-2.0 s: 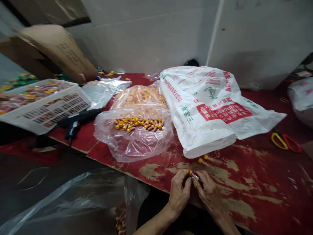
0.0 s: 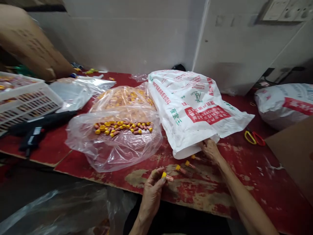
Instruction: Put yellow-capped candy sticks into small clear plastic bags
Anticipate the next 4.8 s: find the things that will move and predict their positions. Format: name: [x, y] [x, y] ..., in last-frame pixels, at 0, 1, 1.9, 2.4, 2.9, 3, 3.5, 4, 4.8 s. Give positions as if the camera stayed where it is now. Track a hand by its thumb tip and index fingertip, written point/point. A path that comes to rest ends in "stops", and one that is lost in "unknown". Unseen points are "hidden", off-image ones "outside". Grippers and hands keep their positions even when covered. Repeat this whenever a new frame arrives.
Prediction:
yellow-capped clear candy tube: [168, 178] [190, 178] [178, 174] stops
yellow-capped clear candy tube: hidden hidden hidden [160, 169] [175, 178] [175, 176] [187, 182] [212, 157] [204, 156]
left hand: [167, 177]/[164, 169] [184, 180]/[180, 174] [140, 133]/[144, 132] [160, 167]/[157, 163] [173, 179]/[171, 174] [173, 178]/[172, 172] [183, 182]/[184, 173] [174, 180]/[177, 169] [130, 133]/[133, 132]

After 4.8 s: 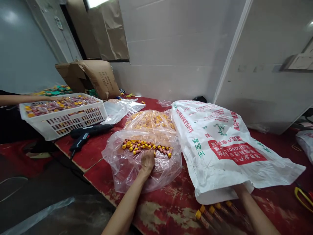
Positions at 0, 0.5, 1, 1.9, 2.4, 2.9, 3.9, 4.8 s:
yellow-capped clear candy tube: hidden [158, 159] [214, 232] [249, 209] [247, 208] [244, 207] stops
yellow-capped clear candy tube: hidden hidden hidden hidden [170, 154] [171, 184] outside hidden
left hand: [152, 154]/[154, 154] [156, 159]/[158, 160] [204, 223]/[208, 222] [170, 173]/[172, 172] [169, 159]/[172, 159] [165, 186]/[166, 183] outside/[223, 231] [164, 152]/[165, 151]

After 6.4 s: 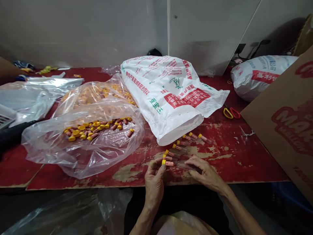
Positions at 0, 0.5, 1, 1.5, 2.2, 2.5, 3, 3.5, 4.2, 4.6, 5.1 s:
yellow-capped clear candy tube: [168, 158] [168, 158] [168, 158] [168, 158] [176, 166] [188, 171] [207, 169] [197, 173] [182, 181] [183, 180] [181, 179]
yellow-capped clear candy tube: [170, 163] [183, 166] [191, 169] [204, 151] [194, 160] [194, 160] [194, 160] [194, 160] [210, 143] [210, 155] [194, 169]
left hand: [166, 165]/[162, 160] [176, 171]/[172, 166] [180, 175]/[179, 169] [165, 162]/[161, 154] [163, 163]/[166, 159] [168, 160]/[170, 153] [172, 155]/[174, 149] [184, 162]/[183, 159] [186, 167]/[185, 163] [194, 169]/[191, 165] [189, 167]/[187, 158]
right hand: [191, 172]/[184, 166] [187, 171]/[190, 162] [183, 176]/[183, 171] [198, 154]/[197, 152] [178, 168]/[175, 164] [188, 174]/[186, 168] [204, 167]/[208, 171] [203, 163]/[205, 169] [210, 145]/[210, 146] [207, 154]/[210, 159] [215, 130]/[213, 129]

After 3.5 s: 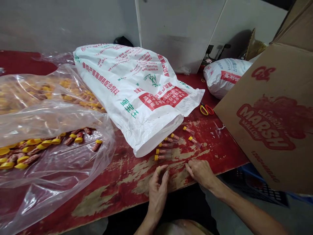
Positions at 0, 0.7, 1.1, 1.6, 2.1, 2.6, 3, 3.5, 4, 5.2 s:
yellow-capped clear candy tube: [183, 179] [168, 194] [170, 191] [168, 188] [169, 184] [173, 189] [167, 195] [166, 192] [161, 195] [152, 200]
yellow-capped clear candy tube: [176, 137] [176, 137] [176, 137] [176, 137] [176, 137] [176, 137] [176, 137] [176, 137] [176, 138] [169, 178]
yellow-capped clear candy tube: [189, 131] [189, 131] [189, 131] [189, 131] [199, 115] [194, 147] [198, 165] [192, 167] [166, 195] [150, 200]
yellow-capped clear candy tube: [194, 141] [192, 144] [192, 157] [176, 182] [175, 181] [178, 187] [172, 191] [171, 188] [163, 194] [154, 197]
left hand: [168, 171]/[167, 167] [171, 178]/[170, 172] [179, 178]/[176, 172] [174, 176]/[172, 164] [173, 177]/[175, 169] [179, 177]/[177, 172] [172, 178]/[172, 174] [164, 170]/[172, 170] [162, 181]/[166, 180] [150, 185]/[156, 171]
right hand: [187, 165]/[190, 171] [193, 146]/[192, 146] [190, 154]/[193, 159] [196, 130]/[194, 129] [197, 116]/[197, 118] [196, 148]/[191, 146] [197, 162]/[198, 162] [189, 163]/[191, 167] [180, 144]/[175, 136] [165, 182]/[164, 172]

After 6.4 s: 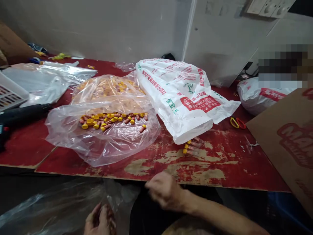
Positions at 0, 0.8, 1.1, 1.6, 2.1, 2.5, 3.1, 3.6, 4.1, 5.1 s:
yellow-capped clear candy tube: [193, 144] [193, 144] [193, 144] [193, 144] [193, 144] [193, 144] [196, 140] [199, 155] [192, 161] [186, 169]
yellow-capped clear candy tube: [190, 148] [190, 148] [190, 148] [191, 148] [203, 162] [199, 159] [185, 174] [183, 174] [187, 170] [183, 171]
yellow-capped clear candy tube: [189, 152] [204, 165] [199, 162] [184, 168] [183, 171] [184, 171] [181, 175] [180, 174] [184, 172] [182, 170]
left hand: [107, 204]/[103, 204] [184, 165]/[185, 164] [193, 163]/[190, 164] [186, 161]/[183, 160] [181, 160]/[185, 160] [182, 159]/[186, 160] [181, 162]/[186, 161] [187, 164]/[185, 158] [188, 161]/[184, 158] [184, 161]/[185, 159]
right hand: [150, 194]/[145, 190] [205, 163]/[206, 164] [200, 161]/[201, 163] [193, 152]/[192, 149] [202, 160]/[204, 161] [199, 157]/[201, 161] [193, 142]/[194, 140] [199, 154]/[201, 159] [195, 161]/[191, 162] [200, 154]/[201, 158]

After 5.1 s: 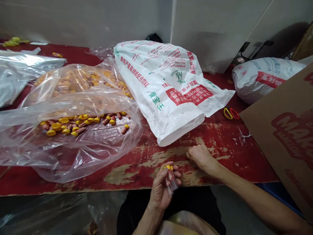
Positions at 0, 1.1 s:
yellow-capped clear candy tube: [170, 178] [162, 182]
yellow-capped clear candy tube: [167, 179] [158, 181]
left hand: [169, 168]/[171, 164] [157, 175]/[160, 161]
right hand: [190, 153]/[190, 158] [178, 133]/[177, 129]

